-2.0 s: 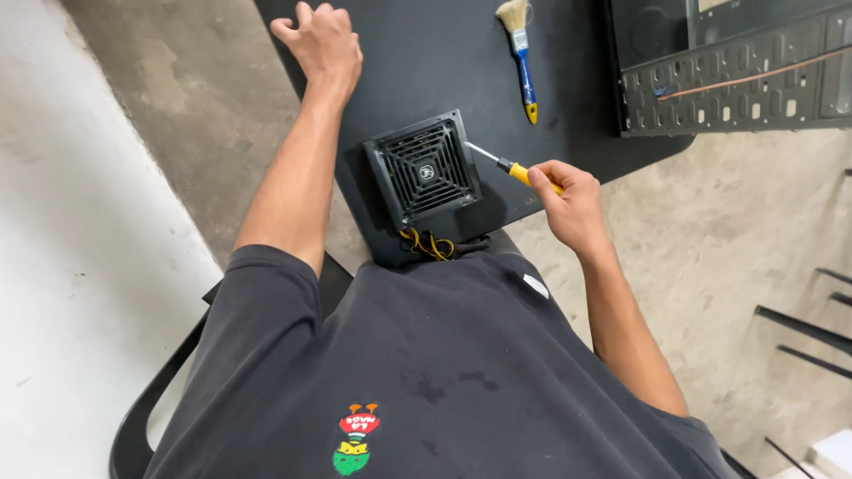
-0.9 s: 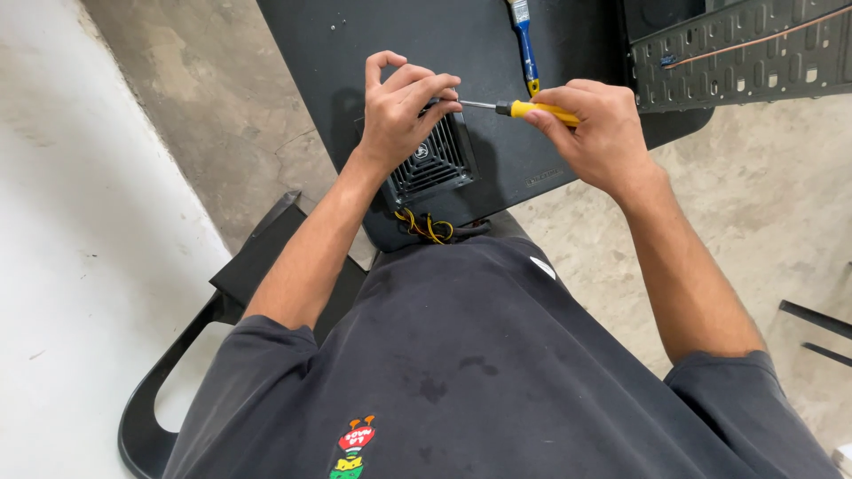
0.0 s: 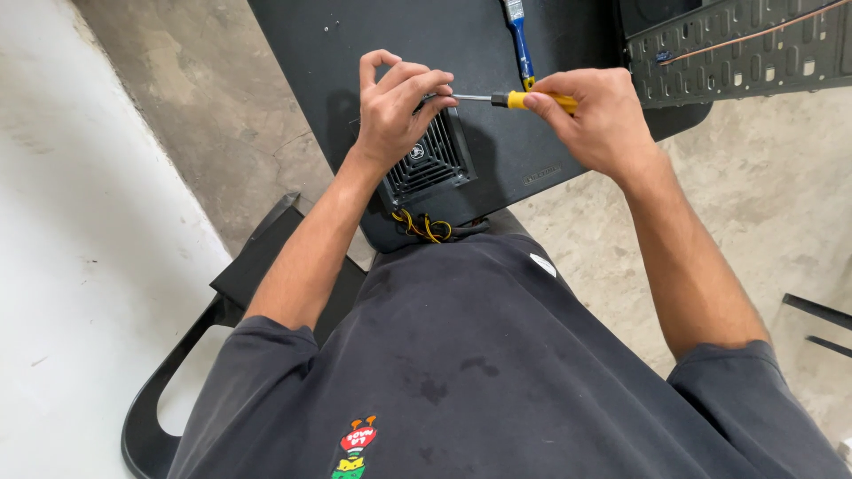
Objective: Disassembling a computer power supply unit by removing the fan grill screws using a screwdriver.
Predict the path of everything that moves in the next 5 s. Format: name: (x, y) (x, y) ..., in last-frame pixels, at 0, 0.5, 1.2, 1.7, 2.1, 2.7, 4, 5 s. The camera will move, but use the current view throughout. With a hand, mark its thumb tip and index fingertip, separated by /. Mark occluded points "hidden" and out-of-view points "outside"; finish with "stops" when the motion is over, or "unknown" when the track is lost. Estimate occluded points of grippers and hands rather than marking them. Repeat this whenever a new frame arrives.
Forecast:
yellow-handled screwdriver: (516, 100) (482, 76) (461, 79) (485, 70) (495, 59) (498, 67) (492, 89) (469, 75)
left hand: (460, 90)/(449, 78) (434, 78)/(452, 56) (431, 78)/(445, 75) (432, 65)/(447, 46) (433, 65)/(447, 39) (443, 69)/(451, 38) (437, 89)/(454, 66) (425, 75)/(465, 60)
right hand: (527, 95)/(529, 95) (479, 62)/(506, 77) (453, 65)/(496, 64) (485, 57)/(506, 67) (498, 48)/(520, 58) (499, 57)/(528, 72) (492, 68)/(509, 85) (466, 57)/(506, 69)

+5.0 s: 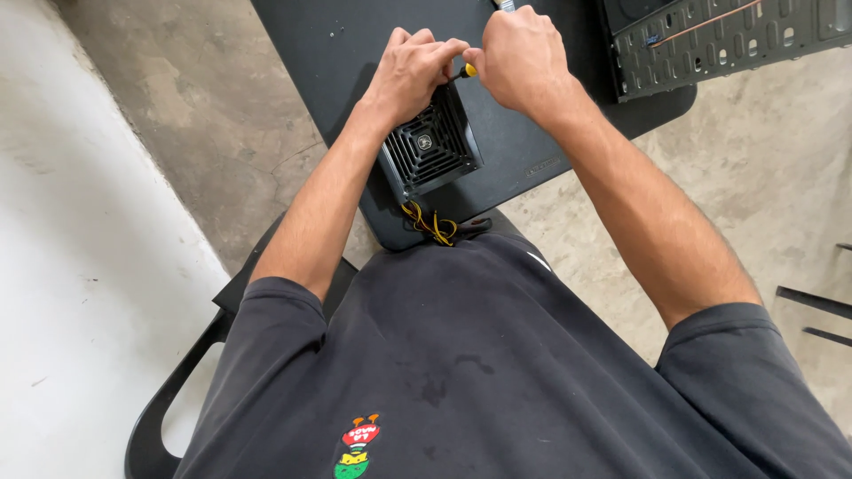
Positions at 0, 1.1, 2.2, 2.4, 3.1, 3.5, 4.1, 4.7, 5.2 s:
yellow-handled screwdriver: (470, 69) (518, 92) (524, 120) (527, 119) (532, 107) (521, 90) (495, 83) (486, 75) (483, 71)
left hand: (427, 71)/(466, 54) (423, 63)/(425, 62) (452, 90)/(442, 73) (454, 91)/(444, 71) (470, 82)/(459, 51) (463, 64)/(465, 51) (443, 85)/(465, 50) (447, 87)/(466, 56) (444, 80)/(455, 57)
right hand: (466, 52)/(505, 61) (533, 87)/(530, 96) (538, 119)/(535, 125) (541, 119)/(537, 128) (546, 99)/(542, 107) (535, 81)/(532, 98) (498, 73)/(510, 86) (483, 66)/(511, 75) (479, 60)/(509, 70)

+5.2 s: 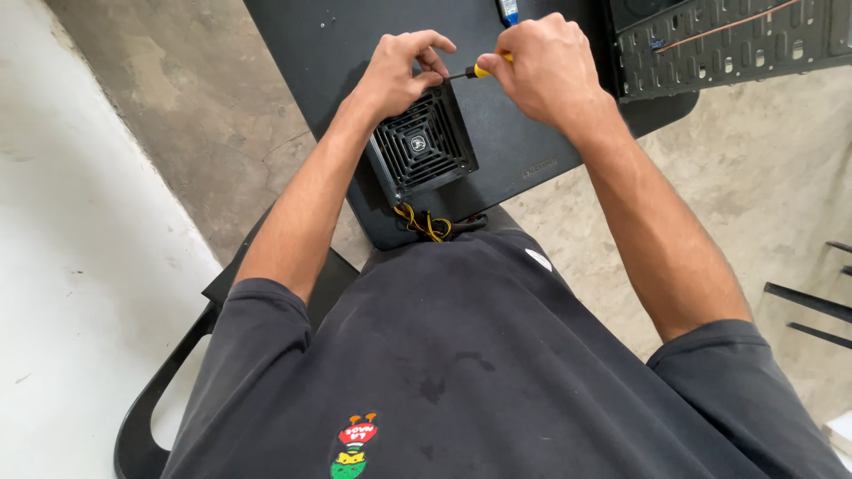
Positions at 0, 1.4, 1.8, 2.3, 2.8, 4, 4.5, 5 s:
yellow-handled screwdriver: (481, 71) (482, 76) (482, 76) (479, 75) (446, 71) (499, 89) (524, 132) (531, 126)
small silver screw: (445, 79) (445, 79) (445, 78) hidden hidden hidden (444, 92) (462, 98)
left hand: (440, 78)/(452, 55) (445, 78)/(453, 32) (445, 79)/(454, 51) (443, 78)/(453, 64) (449, 75)/(441, 78) (423, 54)/(419, 43) (440, 89)/(442, 75) (466, 96)/(462, 85)
right hand: (477, 59)/(508, 71) (480, 69)/(516, 81) (478, 76)/(515, 80) (475, 65)/(510, 74) (471, 55)/(468, 63) (495, 89)/(532, 105) (531, 138)/(542, 145) (535, 132)/(550, 138)

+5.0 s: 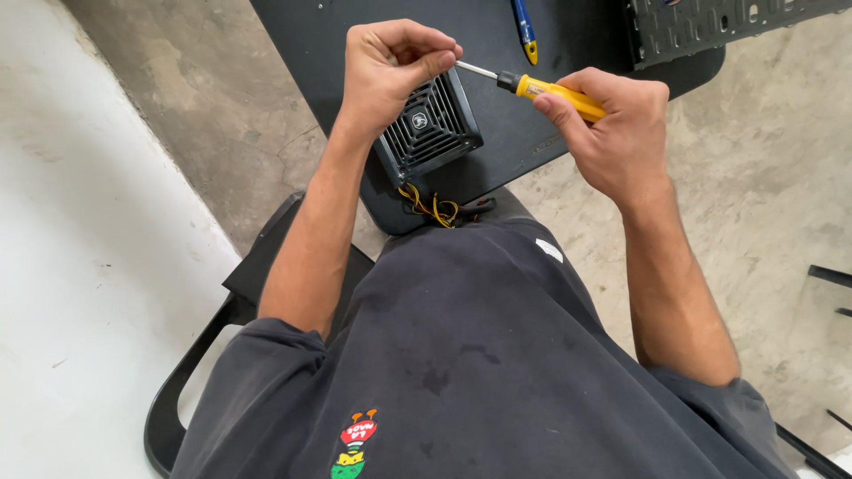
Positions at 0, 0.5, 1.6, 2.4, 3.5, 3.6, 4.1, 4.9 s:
yellow-handled screwdriver: (530, 88) (529, 74) (481, 35) (496, 23) (486, 27) (486, 29) (477, 29) (453, 34)
small silver screw: (455, 61) (458, 56) hidden (442, 34) (445, 45) (448, 48) (444, 56) hidden
left hand: (459, 58)/(455, 48) (463, 62)/(462, 24) (438, 57)/(440, 20) (440, 37)/(431, 1) (447, 41)/(444, 9) (449, 44)/(446, 8) (441, 53)/(444, 19) (451, 51)/(447, 45)
right hand: (535, 93)/(551, 99) (537, 74)/(548, 88) (461, 45)/(511, 41) (487, 24)/(535, 26) (482, 31)/(517, 18) (480, 33)/(525, 29) (465, 37)/(503, 29) (477, 5)/(478, 15)

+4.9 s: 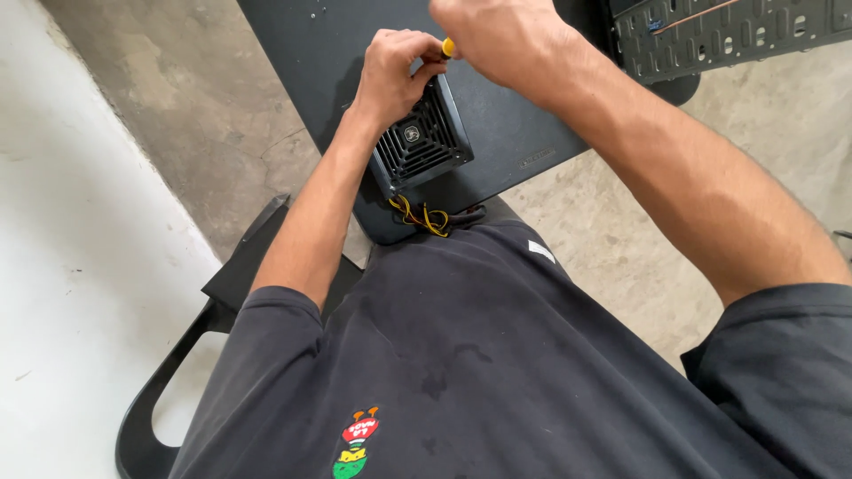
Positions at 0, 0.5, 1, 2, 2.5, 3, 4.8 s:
yellow-handled screwdriver: (450, 48) hidden hidden hidden hidden hidden (449, 116)
left hand: (447, 64)/(443, 58) (442, 66)/(431, 70) (437, 62)/(438, 52) (438, 64)/(429, 72) (414, 71)/(433, 56) (328, 38)/(308, 10) (367, 151)/(374, 145)
right hand: (473, 20)/(475, 31) (462, 29)/(456, 18) (453, 33)/(462, 42) (447, 67)/(454, 52) (447, 73)/(458, 43) (454, 77)/(461, 60) (438, 128)/(445, 111)

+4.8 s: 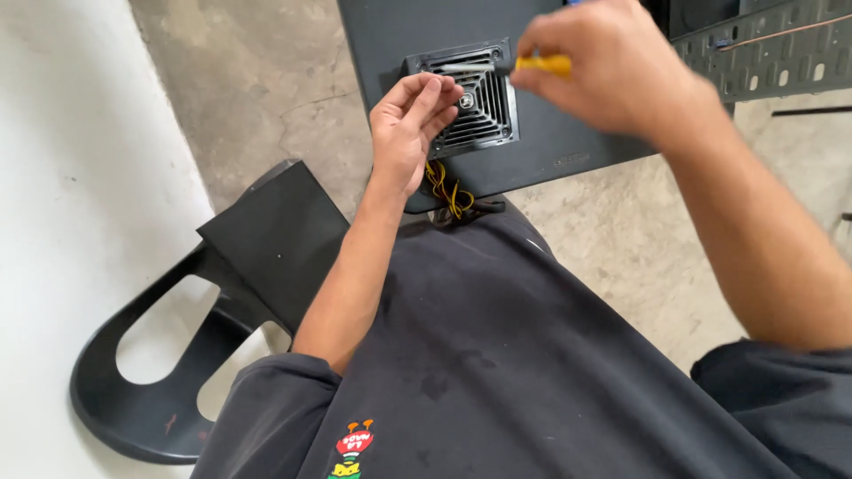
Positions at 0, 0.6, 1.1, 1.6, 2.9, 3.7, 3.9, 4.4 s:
yellow-handled screwdriver: (527, 65) (550, 174) (513, 159) (470, 137) hidden hidden hidden hidden
small silver screw: (438, 76) (466, 176) (454, 171) (445, 157) hidden hidden hidden hidden
left hand: (436, 85)/(443, 82) (463, 181)/(470, 173) (455, 172)/(453, 172) (443, 154)/(443, 158) (411, 164)/(423, 176) (436, 168)/(441, 151) (432, 162)/(444, 148) (436, 162)/(438, 150)
right hand: (513, 75)/(523, 61) (538, 182)/(548, 170) (514, 170)/(521, 157) (479, 134)/(484, 127) (433, 148)/(427, 155) (450, 133)/(446, 126) (456, 132)/(461, 125) (456, 149)/(481, 133)

